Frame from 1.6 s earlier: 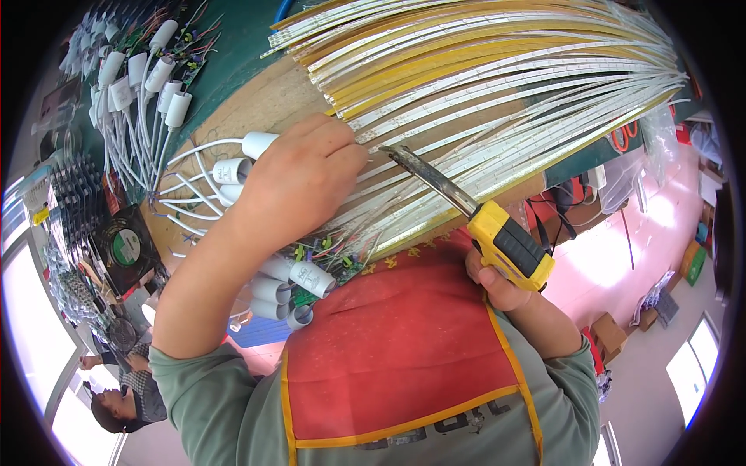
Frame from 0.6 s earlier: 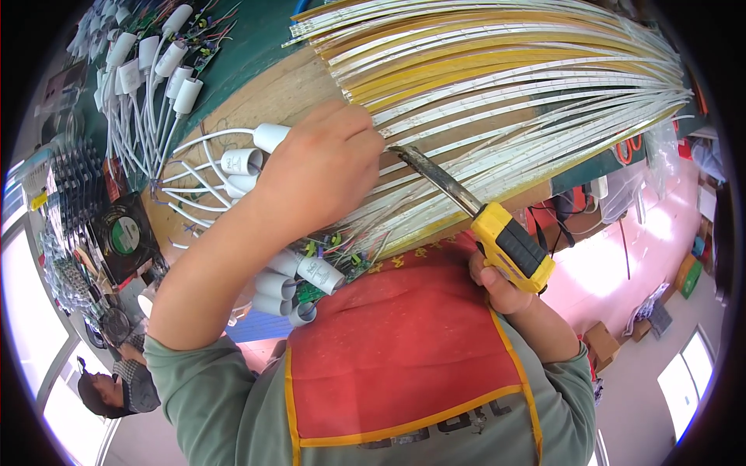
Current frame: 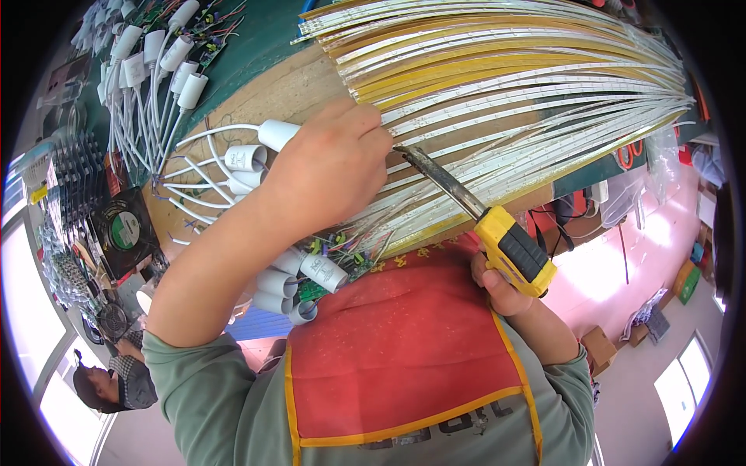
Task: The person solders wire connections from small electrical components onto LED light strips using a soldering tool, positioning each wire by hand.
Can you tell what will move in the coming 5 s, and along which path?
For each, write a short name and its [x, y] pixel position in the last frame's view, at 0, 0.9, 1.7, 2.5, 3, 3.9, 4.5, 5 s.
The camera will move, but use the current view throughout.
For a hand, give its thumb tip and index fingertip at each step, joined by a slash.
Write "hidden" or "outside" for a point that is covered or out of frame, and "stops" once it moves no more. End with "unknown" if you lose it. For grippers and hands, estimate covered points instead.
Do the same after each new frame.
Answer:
yellow soldering gun: [499, 231] [521, 225] [533, 176] [552, 169] [550, 180] [526, 173] stops
white socket with cable and driver board: [280, 135] [280, 134] [279, 134] [295, 219] [290, 216] [290, 216] [290, 216] hidden
white socket with cable and driver board: [192, 91] [192, 91] [192, 91] [192, 91] [192, 91] [185, 76] [219, 101] [261, 132]
white LED strip: [513, 107] [514, 106] [527, 114] [497, 137] [515, 130] stops
left hand: [373, 160]/[375, 152] [375, 160]/[375, 151] [372, 159]/[373, 152] [323, 161]/[336, 145] [307, 292]/[312, 266] [244, 81]/[245, 58] [292, 116]/[293, 106] [355, 139]/[365, 129]
right hand: [477, 271]/[478, 262] [491, 269]/[489, 249] [510, 228]/[507, 176] [535, 221]/[519, 174] [538, 245]/[504, 185] [517, 238]/[488, 174] [514, 238]/[483, 175] [510, 241]/[483, 178]

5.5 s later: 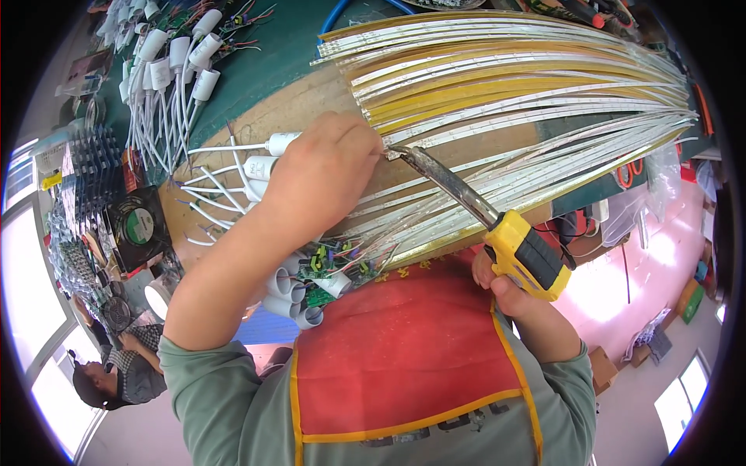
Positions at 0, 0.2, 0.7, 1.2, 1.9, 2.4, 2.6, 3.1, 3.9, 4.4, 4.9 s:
yellow soldering gun: [511, 235] [507, 235] [498, 234] [494, 235] [494, 234] [499, 223] [500, 220] [498, 225] [507, 233] stops
right hand: [482, 283]/[481, 279] [483, 282]/[481, 272] [477, 279]/[479, 274] [475, 278]/[475, 269] [475, 276]/[477, 270] [481, 271]/[477, 252] [486, 268]/[480, 242] [479, 270]/[476, 256] [488, 274]/[485, 268] [477, 276]/[481, 278] [478, 273]/[481, 274]

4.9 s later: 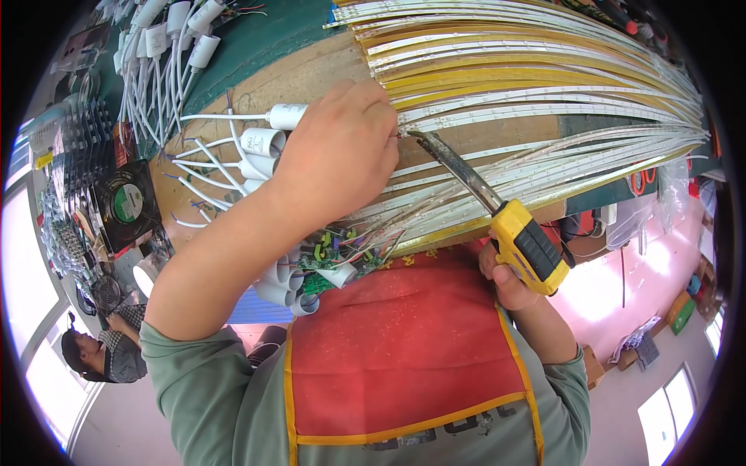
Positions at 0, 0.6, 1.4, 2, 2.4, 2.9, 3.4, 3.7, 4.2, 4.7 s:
yellow soldering gun: [514, 225] [513, 228] [504, 224] [522, 227] [513, 229] [509, 228] [504, 229] [501, 232] stops
right hand: [484, 266]/[487, 267] [483, 269]/[485, 270] [478, 265]/[484, 266] [489, 266]/[493, 272] [485, 271]/[486, 265] [482, 270]/[483, 261] [478, 272]/[478, 257] [480, 271]/[481, 258] [472, 279]/[480, 246] [478, 272]/[482, 235]

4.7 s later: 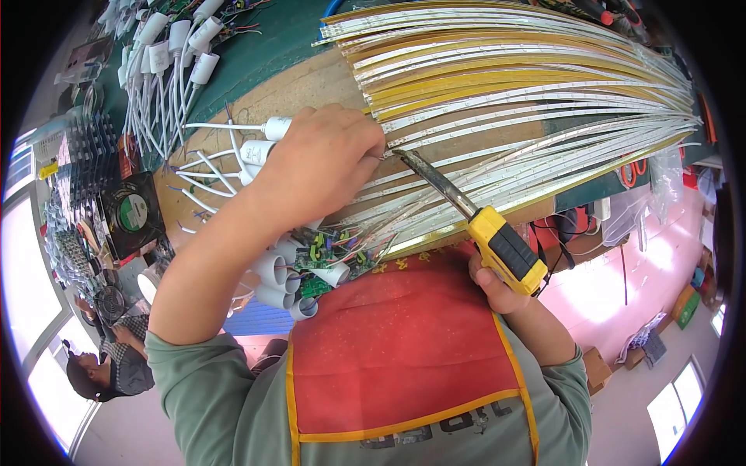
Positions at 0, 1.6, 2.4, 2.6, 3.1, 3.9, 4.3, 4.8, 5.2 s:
yellow soldering gun: [490, 231] [504, 234] [553, 46] [542, 129] [498, 240] [497, 238] stops
white LED strip: [525, 118] [523, 118] [507, 117] [497, 122] [526, 117] stops
right hand: [473, 273]/[475, 236] [479, 273]/[480, 266] [526, 95]/[530, 91] [522, 185]/[520, 151] [474, 281]/[478, 272] [473, 278]/[475, 265] [472, 277]/[474, 258] [472, 276]/[475, 251] [472, 277]/[475, 249]

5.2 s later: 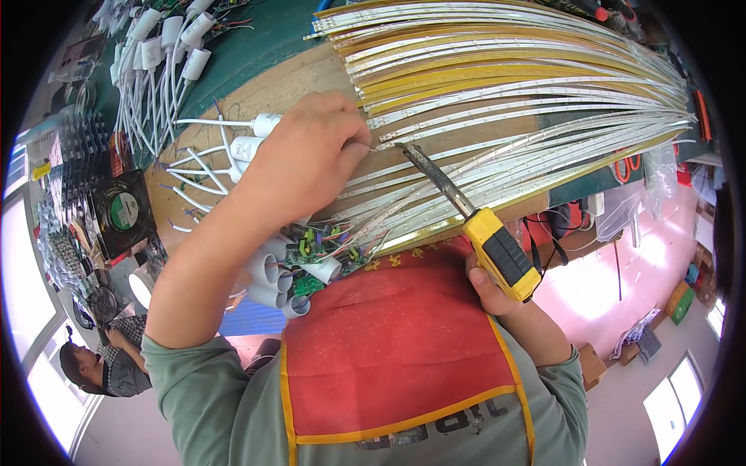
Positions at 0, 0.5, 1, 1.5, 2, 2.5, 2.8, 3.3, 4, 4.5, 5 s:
yellow soldering gun: [486, 232] [486, 233] [487, 236] [479, 231] [478, 229] [487, 232] [522, 231] [567, 192] stops
white socket with cable and driver board: [267, 125] [270, 125] [272, 126] [274, 126] [275, 127] [275, 126] [274, 127] [274, 126] [273, 126] [264, 132] [257, 137]
white LED strip: [519, 113] [517, 112] [515, 113] [515, 113] [516, 113] [515, 112] [516, 112] [521, 112] [525, 114] [485, 130] [484, 132]
left hand: [357, 147]/[356, 141] [362, 147]/[360, 141] [365, 149]/[365, 143] [367, 153]/[368, 144] [369, 154]/[371, 144] [368, 154]/[371, 143] [370, 153]/[371, 143] [370, 152]/[371, 144] [368, 153]/[368, 145] [314, 177]/[308, 171] [331, 253]/[327, 236]
right hand: [465, 272]/[468, 245] [464, 273]/[468, 245] [464, 276]/[467, 248] [458, 274]/[461, 249] [460, 272]/[462, 250] [462, 274]/[466, 270] [485, 269]/[487, 255] [534, 240]/[523, 180] stops

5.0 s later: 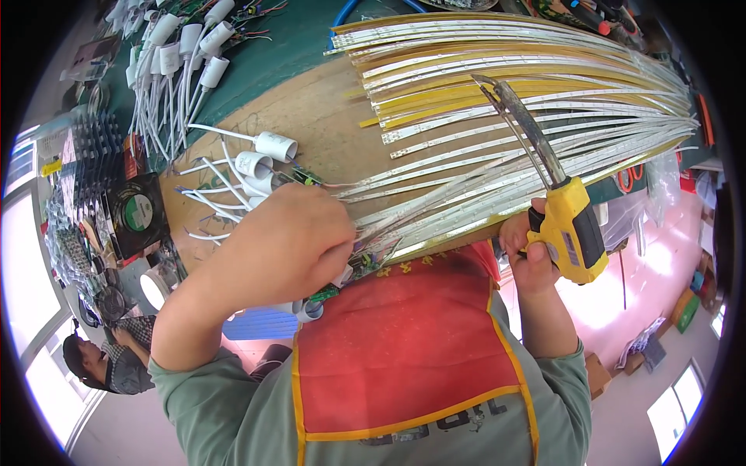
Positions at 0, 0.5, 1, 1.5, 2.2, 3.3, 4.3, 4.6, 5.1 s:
yellow soldering gun: [568, 207] [561, 205] [563, 210] [562, 207] [560, 208] [559, 207] [496, 242] [488, 239] [486, 234]
white socket with cable and driver board: [276, 147] [266, 141] [288, 152] [288, 162] [287, 175] [287, 175] hidden hidden hidden
white socket with cable and driver board: [213, 72] [213, 72] [213, 72] [213, 72] [217, 71] hidden [282, 143] stops
left hand: [346, 259]/[342, 243] [342, 203]/[342, 186] [307, 123]/[297, 109] [323, 213]/[312, 193] [205, 71]/[198, 62] [338, 101]/[333, 96] [366, 171]/[376, 161] [368, 170]/[377, 161] [370, 165]/[376, 161]
right hand: [535, 252]/[530, 194] [529, 251]/[525, 191] [534, 251]/[529, 195] [533, 250]/[528, 193] [532, 252]/[525, 194] [528, 253]/[525, 192] [472, 280]/[474, 273] [469, 279]/[469, 263] [467, 277]/[470, 245]

